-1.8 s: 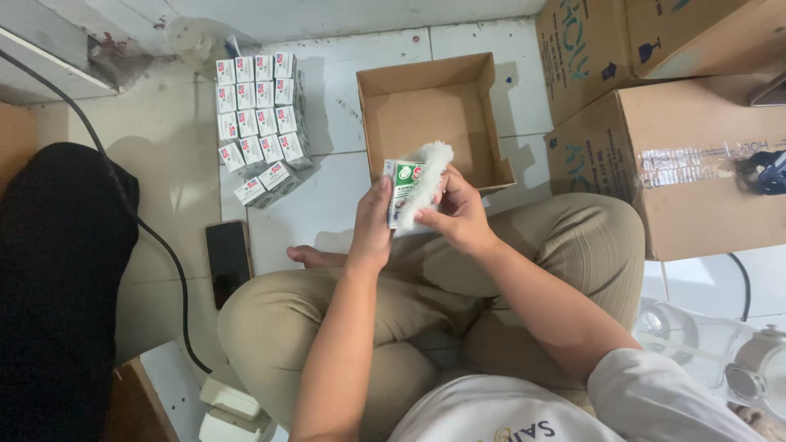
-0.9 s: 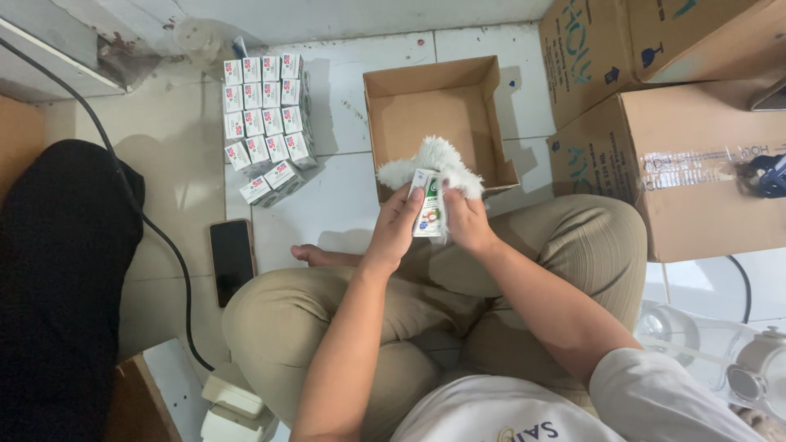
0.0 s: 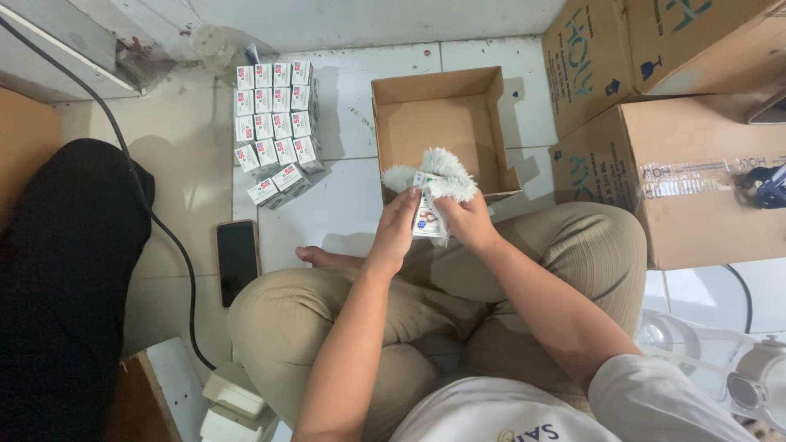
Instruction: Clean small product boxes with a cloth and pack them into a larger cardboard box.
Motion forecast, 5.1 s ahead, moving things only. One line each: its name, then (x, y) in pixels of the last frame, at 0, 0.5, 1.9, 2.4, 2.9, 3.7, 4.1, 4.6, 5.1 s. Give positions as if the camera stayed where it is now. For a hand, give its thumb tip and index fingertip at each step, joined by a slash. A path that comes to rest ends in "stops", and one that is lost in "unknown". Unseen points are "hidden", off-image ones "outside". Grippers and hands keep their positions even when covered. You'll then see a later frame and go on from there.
left hand: (413, 191)/(431, 196) (414, 192)/(432, 196) (416, 192)/(432, 193) (414, 191)/(432, 194) (415, 195)/(433, 200) (413, 196)/(426, 205) (409, 195)/(423, 194) (401, 181)/(419, 188) (400, 180)/(422, 189)
right hand: (435, 203)/(432, 197) (436, 199)/(434, 200) (439, 202)/(433, 194) (440, 195)/(432, 184) (435, 201)/(435, 194) (435, 198)/(431, 191) (429, 210)/(428, 190) (425, 226)/(422, 190) (430, 222)/(424, 191)

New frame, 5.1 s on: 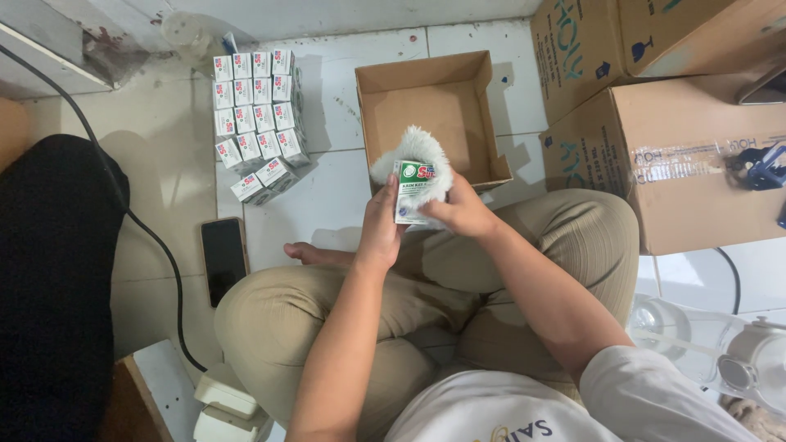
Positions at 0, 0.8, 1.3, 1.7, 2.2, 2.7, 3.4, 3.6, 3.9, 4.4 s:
right hand: (420, 214)/(414, 182) (420, 192)/(414, 183) (418, 198)/(413, 184) (419, 186)/(414, 182) (409, 209)/(415, 182) (404, 216)/(410, 176) (413, 200)/(416, 181) (431, 176)/(422, 172) (415, 205)/(412, 185) (423, 193)/(416, 181)

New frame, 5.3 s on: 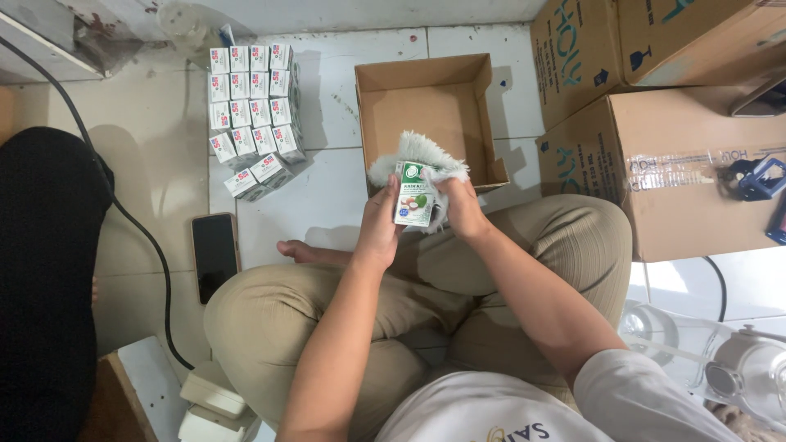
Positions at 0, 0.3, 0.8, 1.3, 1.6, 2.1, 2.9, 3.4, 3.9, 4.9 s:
left hand: (391, 178)/(412, 188) (397, 182)/(415, 191) (398, 186)/(415, 197) (387, 180)/(408, 185) (400, 187)/(416, 193) (403, 186)/(419, 199) (395, 182)/(413, 192) (406, 191)/(418, 201) (400, 184)/(419, 196) (401, 185)/(418, 196)
right hand: (435, 186)/(422, 185) (425, 189)/(417, 181) (420, 189)/(413, 187) (441, 210)/(426, 185) (423, 203)/(417, 184) (428, 189)/(422, 187) (436, 177)/(429, 181) (414, 183)/(416, 183) (432, 180)/(418, 186) (406, 202)/(416, 184)

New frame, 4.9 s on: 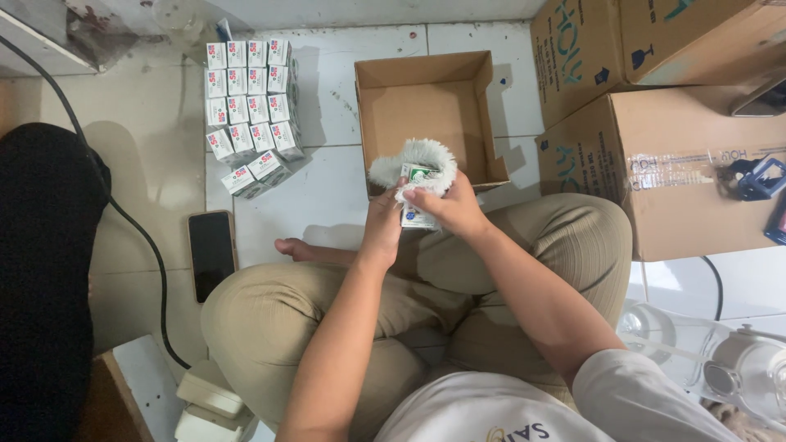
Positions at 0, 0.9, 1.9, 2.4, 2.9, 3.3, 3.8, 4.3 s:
left hand: (399, 181)/(416, 192) (402, 187)/(417, 193) (398, 185)/(416, 197) (398, 178)/(420, 191) (402, 182)/(418, 195) (387, 174)/(408, 180) (392, 173)/(410, 182) (385, 171)/(407, 181)
right hand: (404, 198)/(414, 180) (414, 180)/(418, 173) (410, 191)/(413, 179) (430, 186)/(420, 182) (405, 195)/(412, 178) (432, 203)/(428, 174) (398, 206)/(407, 174) (395, 213)/(402, 173)

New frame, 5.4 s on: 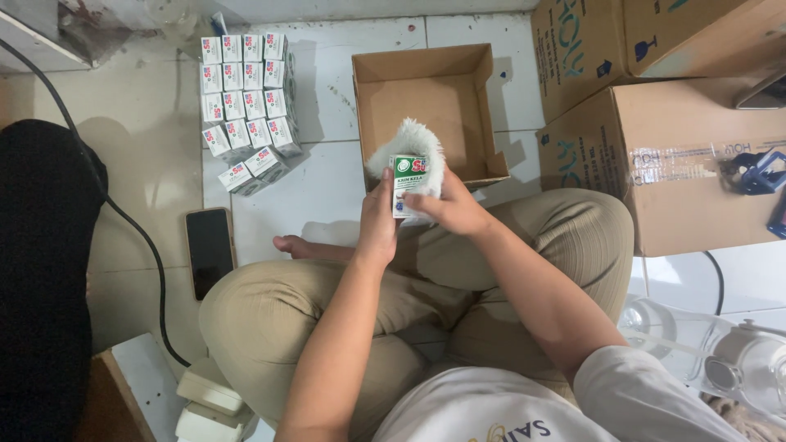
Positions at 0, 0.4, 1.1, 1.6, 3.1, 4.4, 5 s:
left hand: (385, 170)/(408, 178) (386, 168)/(409, 175) (387, 166)/(409, 176) (380, 167)/(404, 174) (382, 172)/(394, 166) (385, 171)/(397, 166) (389, 174)/(402, 169)
right hand: (401, 208)/(404, 174) (397, 220)/(406, 166) (405, 211)/(408, 165) (398, 218)/(407, 161) (408, 221)/(408, 156) (420, 193)/(414, 172) (415, 171)/(410, 162)

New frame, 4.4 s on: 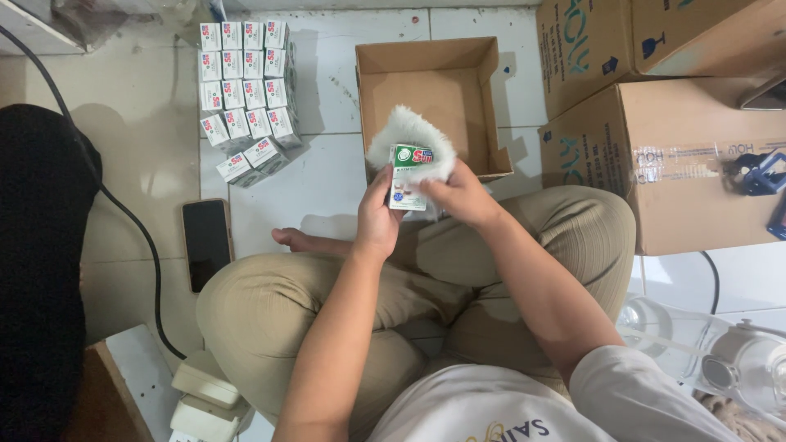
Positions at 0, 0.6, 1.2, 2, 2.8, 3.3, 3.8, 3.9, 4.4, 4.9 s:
small green and white carton: (410, 177) (411, 181) (411, 181) (418, 182) (420, 179) (416, 180) (411, 177) (409, 177) (419, 182) (426, 185)
fluffy white cloth: (420, 142) (425, 143) (425, 142) (432, 137) (430, 136) (444, 142) (445, 144) (452, 148) (436, 138) (441, 146)
left hand: (387, 167)/(399, 162) (391, 170)/(404, 166) (393, 170)/(404, 164) (435, 188)/(404, 161) (443, 205)/(404, 156) (444, 195)/(402, 156) (440, 196)/(397, 157) (435, 194)/(396, 156) (435, 202)/(404, 157) (435, 205)/(413, 157)
right hand: (422, 191)/(416, 169) (417, 168)/(413, 159) (423, 165)/(415, 161) (453, 138)/(431, 146) (447, 152)/(432, 148) (484, 160)/(445, 142) (489, 172)/(455, 135) (502, 178)/(468, 138) (434, 167)/(427, 148) (446, 172)/(434, 160)

